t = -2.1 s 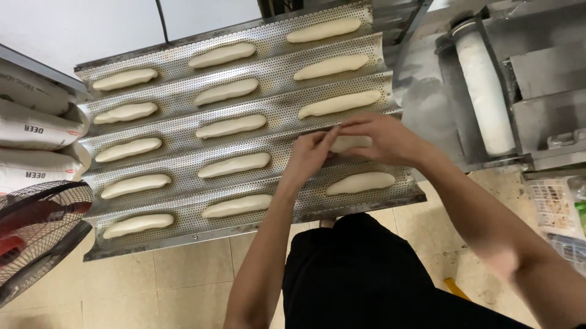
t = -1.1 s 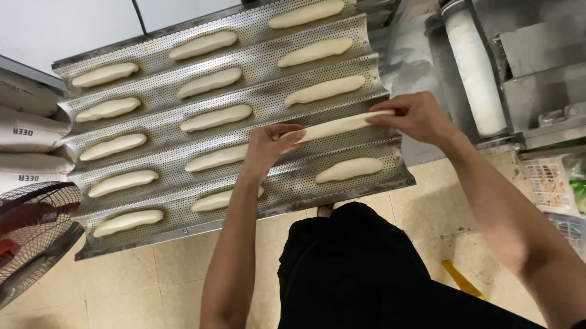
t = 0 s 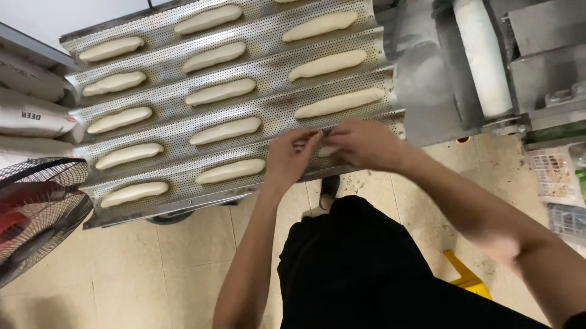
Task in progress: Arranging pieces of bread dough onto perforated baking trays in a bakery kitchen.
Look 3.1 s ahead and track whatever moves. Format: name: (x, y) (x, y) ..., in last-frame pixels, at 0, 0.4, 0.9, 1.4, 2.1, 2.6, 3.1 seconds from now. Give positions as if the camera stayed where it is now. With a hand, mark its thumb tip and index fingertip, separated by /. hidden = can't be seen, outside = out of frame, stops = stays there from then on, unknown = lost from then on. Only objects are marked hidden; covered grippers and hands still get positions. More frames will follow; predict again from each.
bread dough piece: (341, 149) (351, 147) (347, 142) (347, 148) (356, 145) (331, 174) hidden
left hand: (318, 135)/(317, 129) (347, 141)/(340, 139) (330, 143)/(329, 134) (312, 156)/(310, 149) (319, 151)/(315, 145) (262, 177)/(266, 168) outside
right hand: (337, 153)/(331, 142) (362, 155)/(353, 134) (363, 142)/(359, 126) (387, 140)/(386, 131) (395, 133)/(392, 124) (273, 146)/(262, 136) (172, 295)/(167, 295)

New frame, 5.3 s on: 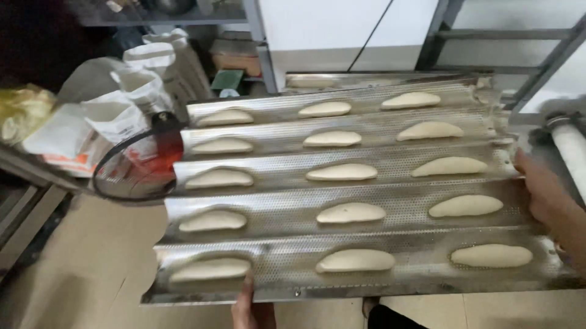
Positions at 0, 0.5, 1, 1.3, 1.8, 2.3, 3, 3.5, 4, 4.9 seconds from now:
perforated metal baguette tray: (353, 196) (392, 159) (376, 152) stops
bread dough piece: (225, 118) (299, 98) (299, 89) (299, 89) (293, 99) (299, 91) (301, 92) (294, 80) stops
bread dough piece: (223, 146) (294, 115) (296, 108) stops
bread dough piece: (220, 178) (289, 134) (293, 127) stops
bread dough piece: (213, 221) (282, 157) (287, 149) stops
bread dough piece: (211, 270) (277, 183) (284, 171) stops
bread dough piece: (325, 109) (378, 94) stops
bread dough piece: (333, 139) (382, 111) (373, 105) stops
bread dough piece: (342, 172) (385, 132) (379, 126) stops
bread dough piece: (352, 214) (387, 158) (380, 151) stops
bread dough piece: (355, 260) (386, 187) (381, 177) stops
bread dough piece: (411, 101) (450, 94) stops
left hand: (247, 294)/(248, 277) (303, 189)/(305, 200) (319, 186)/(319, 203) (273, 104)/(280, 113) (288, 82)/(291, 91) (301, 89)/(300, 91) (287, 96)/(286, 99) (283, 91)/(284, 90) (293, 100)/(298, 108) (286, 113)/(284, 115)
right hand: (516, 150)/(513, 163) (536, 138)/(536, 149) unknown

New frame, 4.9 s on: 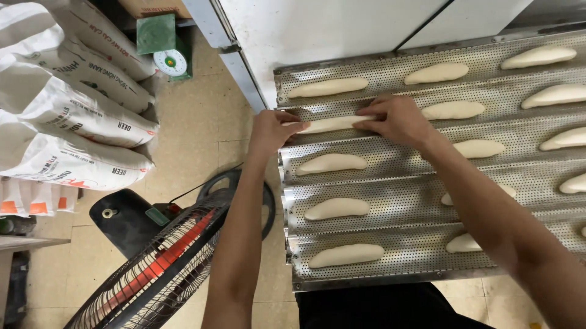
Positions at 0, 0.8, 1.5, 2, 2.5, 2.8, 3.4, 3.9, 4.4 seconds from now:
bread dough piece: (337, 208) (337, 208) (337, 208) (337, 208) (317, 203) (338, 197) (340, 192) (341, 194) (349, 191)
left hand: (307, 125)/(299, 121) (315, 143)/(318, 147) (317, 150)/(319, 144) (307, 160)/(294, 151) (306, 184)/(305, 178) (331, 190)/(329, 182) (318, 192)/(317, 182) (305, 197)/(301, 188) (309, 199)/(308, 189)
right hand: (359, 126)/(359, 113) (319, 168)/(309, 155) (352, 155)/(350, 143) (370, 163)/(370, 149) (317, 216)/(308, 198) (340, 211)/(335, 188) (360, 192)/(357, 179) (385, 195)/(385, 181) (384, 193)/(382, 179)

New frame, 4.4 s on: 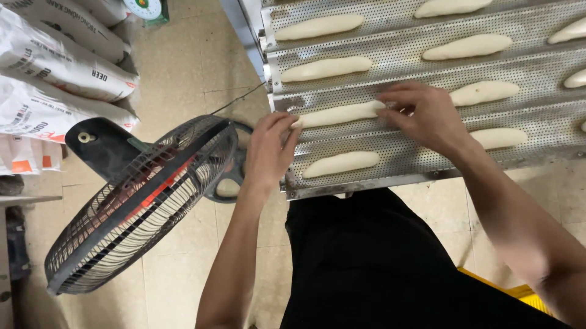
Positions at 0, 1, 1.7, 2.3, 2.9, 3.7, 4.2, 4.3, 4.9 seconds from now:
bread dough piece: (341, 164) (350, 142) (349, 158) (385, 131) stops
bread dough piece: (452, 5) (452, 5) (452, 5) (452, 5) (452, 5) (452, 5) (452, 5) (452, 5) outside
left hand: (298, 129)/(296, 120) (326, 138)/(330, 131) (302, 166)/(300, 161) (376, 26)/(372, 31) outside outside outside outside outside
right hand: (376, 116)/(374, 103) (371, 149)/(358, 131) (394, 156)/(387, 146) (417, 13)/(411, 6) outside outside outside outside (424, 16)/(414, 6)

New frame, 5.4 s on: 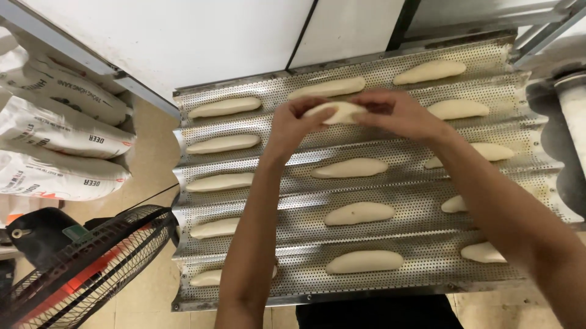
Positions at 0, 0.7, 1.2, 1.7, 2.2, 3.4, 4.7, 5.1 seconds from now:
bread dough piece: (336, 112) (336, 126) (335, 123) (329, 126) stops
bread dough piece: (350, 168) (350, 168) (350, 168) (349, 162) (349, 158) (335, 157) stops
bread dough piece: (359, 214) (359, 214) (359, 214) (359, 214) (359, 214) (339, 206) stops
left hand: (332, 114)/(329, 103) (296, 132)/(294, 125) (304, 130)/(303, 122) (341, 145)/(345, 161) (341, 155)/(340, 144) (325, 195)/(324, 187) (301, 209)/(299, 201) (303, 213)/(304, 205)
right hand: (355, 125)/(350, 110) (377, 123)/(377, 112) (366, 127)/(366, 119) (343, 173)/(338, 158) (371, 160)/(364, 145) (345, 211)/(336, 197) (386, 206)/(384, 191) (384, 208)/(378, 195)

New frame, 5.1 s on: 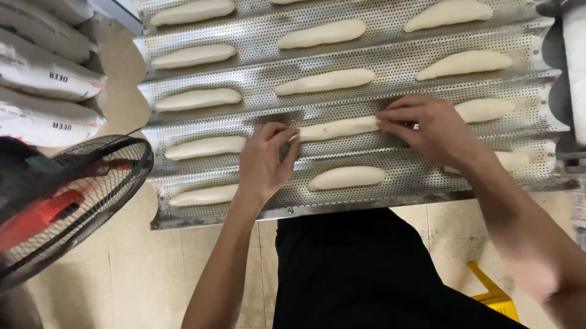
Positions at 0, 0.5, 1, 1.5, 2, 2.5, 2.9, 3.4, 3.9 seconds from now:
bread dough piece: (337, 129) (348, 121) stops
bread dough piece: (346, 178) (327, 170) (352, 162) (349, 158) (340, 161) (362, 179) stops
left hand: (296, 141)/(296, 133) (314, 155)/(313, 145) (347, 162)/(341, 148) (310, 158)/(311, 148) (300, 166)/(295, 156) (293, 137)/(294, 130) outside outside outside
right hand: (382, 131)/(377, 118) (330, 178)/(322, 164) (367, 168)/(359, 145) (387, 153)/(380, 139) (393, 155)/(392, 143) (416, 117)/(408, 108) outside outside outside

